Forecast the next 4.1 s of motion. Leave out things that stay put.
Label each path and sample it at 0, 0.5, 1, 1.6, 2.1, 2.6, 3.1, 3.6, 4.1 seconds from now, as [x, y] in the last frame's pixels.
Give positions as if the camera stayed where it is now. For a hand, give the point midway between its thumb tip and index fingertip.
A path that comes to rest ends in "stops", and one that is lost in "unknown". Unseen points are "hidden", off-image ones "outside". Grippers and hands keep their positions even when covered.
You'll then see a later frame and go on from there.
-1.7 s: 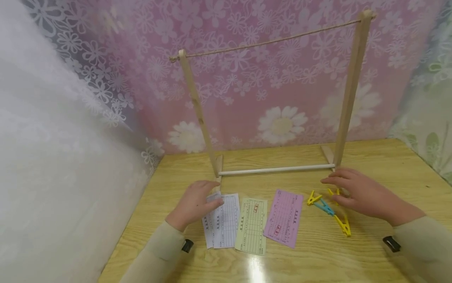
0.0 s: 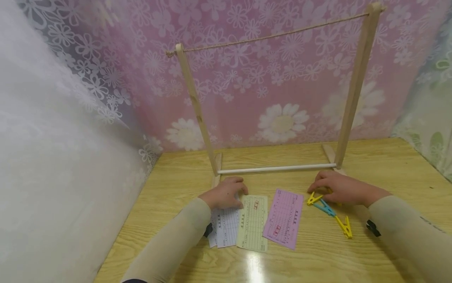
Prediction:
pale yellow paper receipt: [253, 223] [253, 229] [254, 229] [251, 225] [253, 216] [252, 212] [250, 198] [232, 169] [227, 156]
yellow clothespin: [314, 199] [312, 199] [313, 197] [313, 196] [317, 189] [313, 178] [310, 159] [300, 135] [281, 114]
left hand: [250, 200] [249, 199] [258, 203] [252, 202] [251, 195] [249, 189] [243, 176] [225, 155] [219, 142]
right hand: [318, 195] [318, 196] [318, 195] [319, 195] [322, 188] [318, 175] [316, 154] [303, 129] [285, 108]

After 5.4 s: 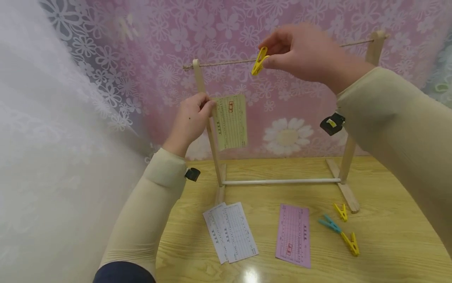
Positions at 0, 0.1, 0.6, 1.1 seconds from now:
pale yellow paper receipt: [231, 122] [230, 116] [224, 104] [223, 100]
yellow clothespin: [260, 61] [256, 56] [246, 48] [231, 56]
left hand: [221, 105] [219, 99] [215, 84] [214, 79]
right hand: [266, 57] [262, 52] [252, 42] [238, 47]

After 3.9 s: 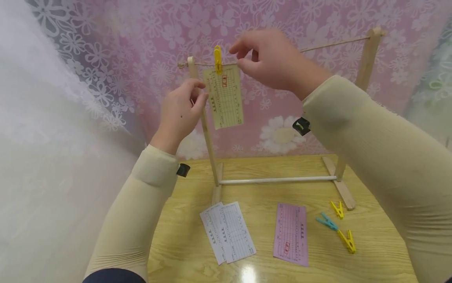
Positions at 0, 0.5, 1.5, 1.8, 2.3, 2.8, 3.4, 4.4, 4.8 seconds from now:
white paper receipt: [213, 233] [213, 233] [213, 233] [213, 233] [213, 233] [213, 233] [215, 242] [219, 245] [221, 243]
left hand: [211, 90] [218, 119] [228, 190] [229, 196] [230, 205] [231, 207] [231, 212] [231, 206] [232, 203]
right hand: [239, 58] [261, 87] [335, 168] [338, 180] [337, 189] [336, 199] [337, 206] stops

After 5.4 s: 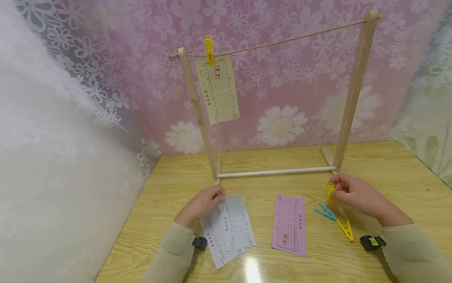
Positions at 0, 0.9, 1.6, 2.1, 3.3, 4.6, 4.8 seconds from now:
white paper receipt: [238, 223] [242, 215] [241, 194] [243, 179] [250, 121] [252, 88] [252, 86]
yellow clothespin: [331, 193] [329, 187] [326, 151] [309, 126] [268, 59] [253, 40] [251, 46]
left hand: [229, 197] [228, 194] [235, 173] [237, 158] [238, 96] [239, 60] [240, 59]
right hand: [334, 188] [334, 183] [332, 145] [316, 125] [279, 52] [262, 32] [260, 37]

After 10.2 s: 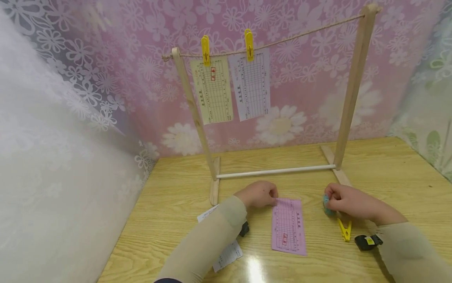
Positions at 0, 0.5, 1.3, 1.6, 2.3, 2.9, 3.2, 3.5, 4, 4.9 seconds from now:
pink paper receipt: [289, 226] [299, 220] [299, 200] [297, 196] [295, 196] [294, 194] [295, 191] [295, 188] [292, 181] [290, 159]
yellow clothespin: [345, 230] [345, 230] [345, 230] [345, 230] [345, 230] [347, 230] [336, 224] [336, 212] [337, 185] [352, 115]
blue clothespin: [327, 204] [325, 195] [328, 189] [335, 181] [331, 264] stops
left hand: [281, 201] [279, 200] [283, 184] [284, 176] [280, 179] [278, 175] [279, 175] [280, 174] [280, 168] [282, 142]
right hand: [330, 203] [328, 191] [332, 183] [343, 173] [334, 193] [346, 221] [345, 218] [345, 209] [345, 182] [359, 110]

